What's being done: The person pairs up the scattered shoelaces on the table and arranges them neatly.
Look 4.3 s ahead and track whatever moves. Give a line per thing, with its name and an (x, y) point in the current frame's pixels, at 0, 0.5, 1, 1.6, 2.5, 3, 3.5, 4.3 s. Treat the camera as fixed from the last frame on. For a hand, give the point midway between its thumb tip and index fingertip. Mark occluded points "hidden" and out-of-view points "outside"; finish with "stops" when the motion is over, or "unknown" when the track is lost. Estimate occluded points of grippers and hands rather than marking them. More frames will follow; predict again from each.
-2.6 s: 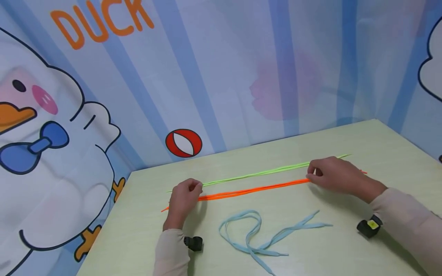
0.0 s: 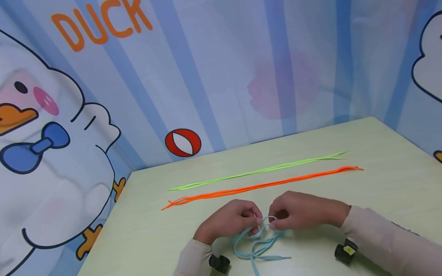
light blue shoelace: (266, 218) (264, 214) (262, 208) (257, 199) (251, 191) (252, 188) (251, 184) (248, 179)
left hand: (258, 215) (254, 211) (249, 207) (234, 198) (217, 192) (216, 195) (208, 191) (195, 186)
right hand: (266, 219) (268, 211) (270, 205) (275, 195) (280, 184) (283, 180) (285, 178) (288, 176)

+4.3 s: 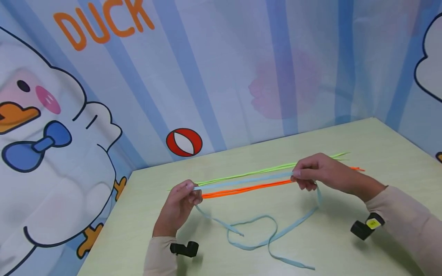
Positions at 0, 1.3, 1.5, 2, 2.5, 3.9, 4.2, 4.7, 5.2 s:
light blue shoelace: (249, 179) (251, 188) (252, 193) (254, 206) (256, 205) (257, 202) stops
left hand: (196, 186) (187, 194) (189, 196) (187, 195) (188, 198) (184, 202) (184, 207) (186, 205) (194, 198)
right hand: (289, 176) (301, 177) (304, 178) (308, 181) (310, 182) (325, 180) (327, 179) (327, 176) unknown

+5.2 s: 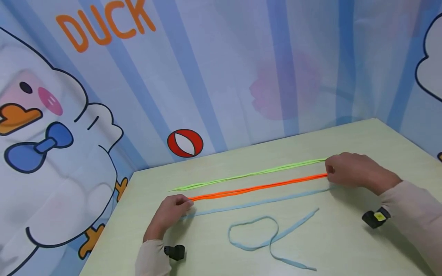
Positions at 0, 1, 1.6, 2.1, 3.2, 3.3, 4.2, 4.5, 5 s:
light blue shoelace: (244, 223) (244, 223) (244, 223) (247, 223) (252, 215) (253, 214) (262, 214) stops
left hand: (195, 199) (227, 202) (239, 212) (241, 219) (244, 213) (245, 212) (256, 207) stops

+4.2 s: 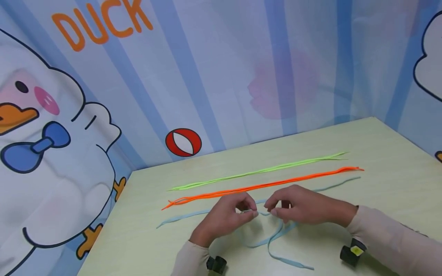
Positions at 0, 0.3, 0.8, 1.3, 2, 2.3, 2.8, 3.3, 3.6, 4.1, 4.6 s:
light blue shoelace: (260, 213) (261, 213) (261, 213) (260, 210) (257, 205) (256, 202) (254, 194) (254, 189) (252, 188) (250, 184) (249, 183)
left hand: (254, 206) (254, 206) (254, 207) (252, 205) (247, 203) (242, 199) (232, 194) (224, 191) (219, 190) (211, 187) (208, 186)
right hand: (264, 206) (264, 207) (269, 209) (268, 206) (270, 201) (273, 198) (278, 190) (282, 184) (283, 182) (287, 176) (291, 174)

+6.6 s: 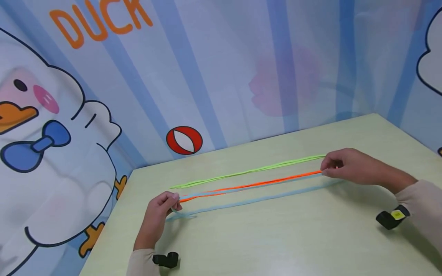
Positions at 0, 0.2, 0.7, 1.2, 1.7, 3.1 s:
light blue shoelace: (252, 186) (253, 187) (256, 191) (259, 193) (259, 198) (260, 199)
left hand: (181, 195) (182, 194) (180, 194) (182, 200) (185, 205) (187, 205)
right hand: (315, 171) (317, 171) (325, 171) (329, 173) stops

